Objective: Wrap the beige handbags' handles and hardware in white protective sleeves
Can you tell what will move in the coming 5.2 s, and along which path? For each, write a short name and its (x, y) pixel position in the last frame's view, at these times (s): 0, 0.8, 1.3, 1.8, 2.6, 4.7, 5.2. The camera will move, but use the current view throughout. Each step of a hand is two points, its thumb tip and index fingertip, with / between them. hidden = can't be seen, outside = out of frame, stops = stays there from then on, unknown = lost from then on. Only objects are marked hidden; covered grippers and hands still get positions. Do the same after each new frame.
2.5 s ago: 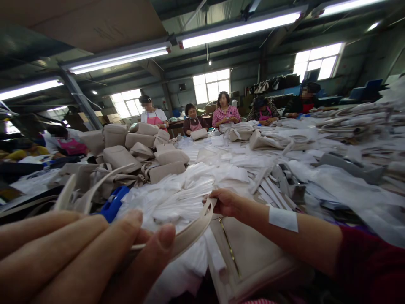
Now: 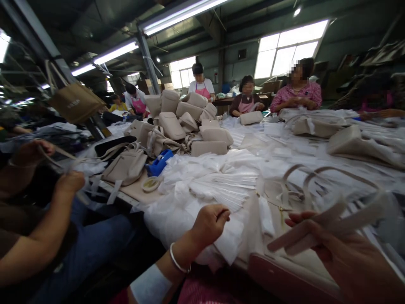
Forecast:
pair of beige handbag straps: (329, 224) (323, 216) (325, 212) (327, 209) (326, 214) (327, 220) (328, 223)
left hand: (228, 212)/(230, 218) (160, 184)/(156, 182) (221, 167)/(214, 170) (236, 171)/(233, 169) (231, 182)/(230, 180) unknown
right hand: (305, 223)/(298, 217) (301, 217)/(296, 218) (303, 213)/(294, 212) (308, 210)/(295, 212) (309, 212)/(296, 213) (308, 221)/(300, 218) unknown

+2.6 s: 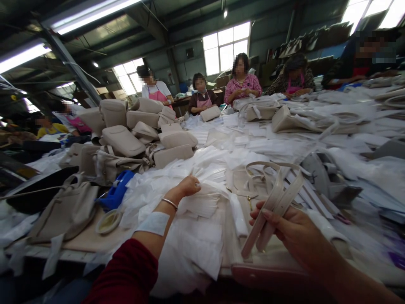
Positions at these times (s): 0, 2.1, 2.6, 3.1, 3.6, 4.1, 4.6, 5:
pair of beige handbag straps: (277, 203) (279, 209) (279, 214) (280, 220) (281, 219) (273, 222) (262, 237) (263, 245)
translucent white protective sleeve: (199, 187) hidden hidden outside outside (228, 271) (233, 302) outside
right hand: (263, 207)/(256, 207) (265, 216)/(260, 213) unknown

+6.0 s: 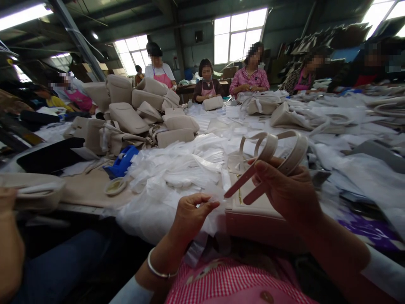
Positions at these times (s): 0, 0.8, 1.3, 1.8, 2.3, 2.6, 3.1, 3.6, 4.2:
pair of beige handbag straps: (275, 156) (269, 154) (242, 170) (241, 165) (251, 166) (248, 170) (276, 155) (276, 158) (247, 168)
translucent white protective sleeve: (214, 224) (216, 225) (213, 225) (215, 212) (213, 207) (212, 208) (214, 213) (213, 214) (219, 205)
left hand: (219, 202)/(218, 203) (223, 203)/(224, 204) (224, 197)/(227, 203) (215, 191)/(218, 197) (197, 181)/(193, 167) (218, 195)/(222, 186) (225, 195)/(224, 200) (226, 194)/(225, 200) (228, 195)/(225, 208)
right hand: (255, 163)/(251, 162) (249, 159)/(245, 158) (224, 187)/(225, 199) (231, 182)/(228, 189) (232, 184)/(234, 192) (226, 189)/(227, 197) (273, 151)/(252, 153) (265, 157)/(248, 156) (232, 180)/(221, 175)

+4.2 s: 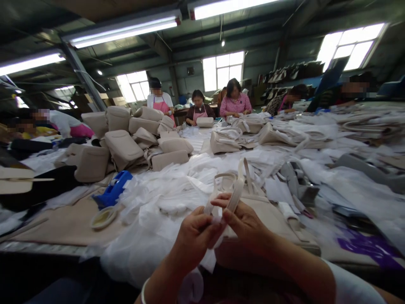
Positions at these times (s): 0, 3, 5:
pair of beige handbag straps: (235, 194) (230, 196) (214, 198)
translucent white protective sleeve: (212, 236) hidden (196, 231)
right hand: (222, 208)/(212, 203) (221, 229)/(207, 211) (202, 195)/(203, 194)

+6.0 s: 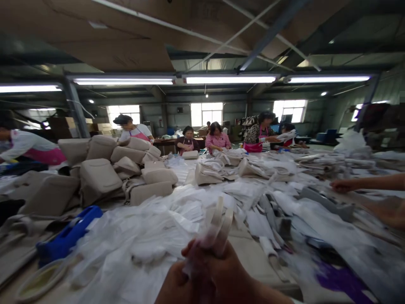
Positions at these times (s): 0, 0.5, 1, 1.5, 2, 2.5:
pair of beige handbag straps: (215, 230) (212, 227) (214, 222) (219, 214) (208, 220) (225, 210)
translucent white protective sleeve: (206, 243) (201, 253) (201, 251) (205, 241) (200, 240) (208, 239)
right hand: (195, 245)/(192, 245) (196, 236)/(195, 234) (199, 228)/(199, 223) (203, 221)/(204, 216) (199, 245)/(196, 240) (219, 203)/(222, 201)

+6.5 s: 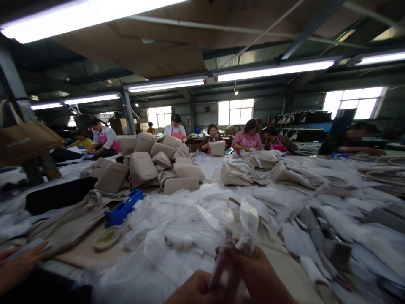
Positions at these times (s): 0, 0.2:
translucent white protective sleeve: (231, 249) (232, 260)
left hand: (231, 293)/outside (237, 280)/(235, 301)

